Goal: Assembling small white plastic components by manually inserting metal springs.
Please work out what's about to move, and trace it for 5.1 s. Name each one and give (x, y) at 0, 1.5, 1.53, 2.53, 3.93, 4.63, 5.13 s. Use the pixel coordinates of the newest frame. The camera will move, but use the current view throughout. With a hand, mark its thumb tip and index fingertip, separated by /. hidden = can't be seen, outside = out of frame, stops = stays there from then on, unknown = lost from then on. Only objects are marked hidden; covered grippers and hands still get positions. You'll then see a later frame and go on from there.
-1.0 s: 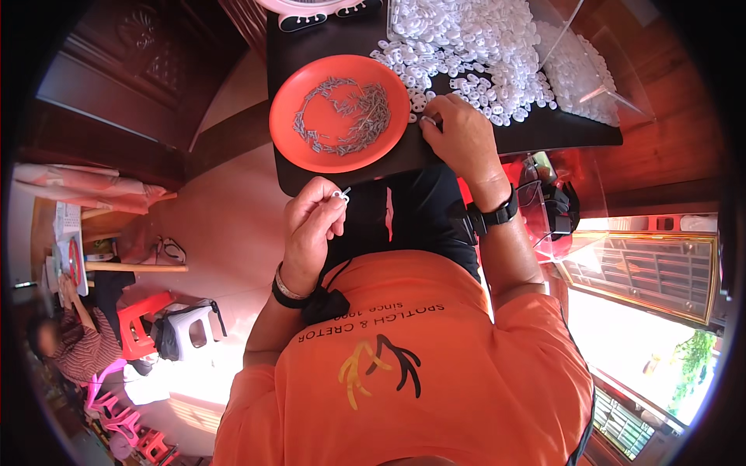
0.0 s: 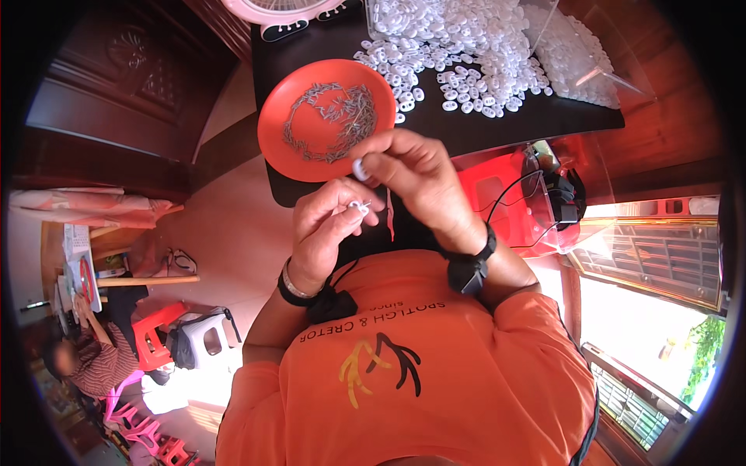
white plastic piece with metal pin: (359, 207) (334, 197) (334, 198) (336, 190) hidden hidden hidden
white oval plastic piece: (360, 169) (343, 181) (342, 181) (344, 194) hidden hidden hidden
left hand: (350, 206)/(357, 212) (331, 197)/(331, 211) (332, 196)/(331, 211) (329, 190)/(337, 209) (311, 201)/(331, 206) stops
right hand: (370, 158)/(357, 156) (356, 181)/(350, 172) (356, 182)/(350, 172) (349, 210)/(347, 187) (438, 123)/(440, 110) (446, 75)/(451, 69) (408, 78)/(404, 77)

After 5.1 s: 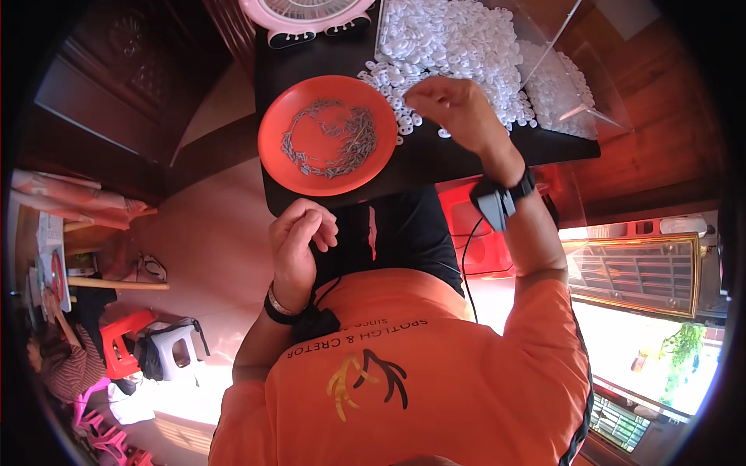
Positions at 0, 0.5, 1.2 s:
left hand: (309, 213)/(328, 221) (335, 204)/(339, 214) (336, 213)/(341, 222)
right hand: (414, 102)/(409, 100) (356, 217)/(346, 207) (356, 218)/(345, 207)

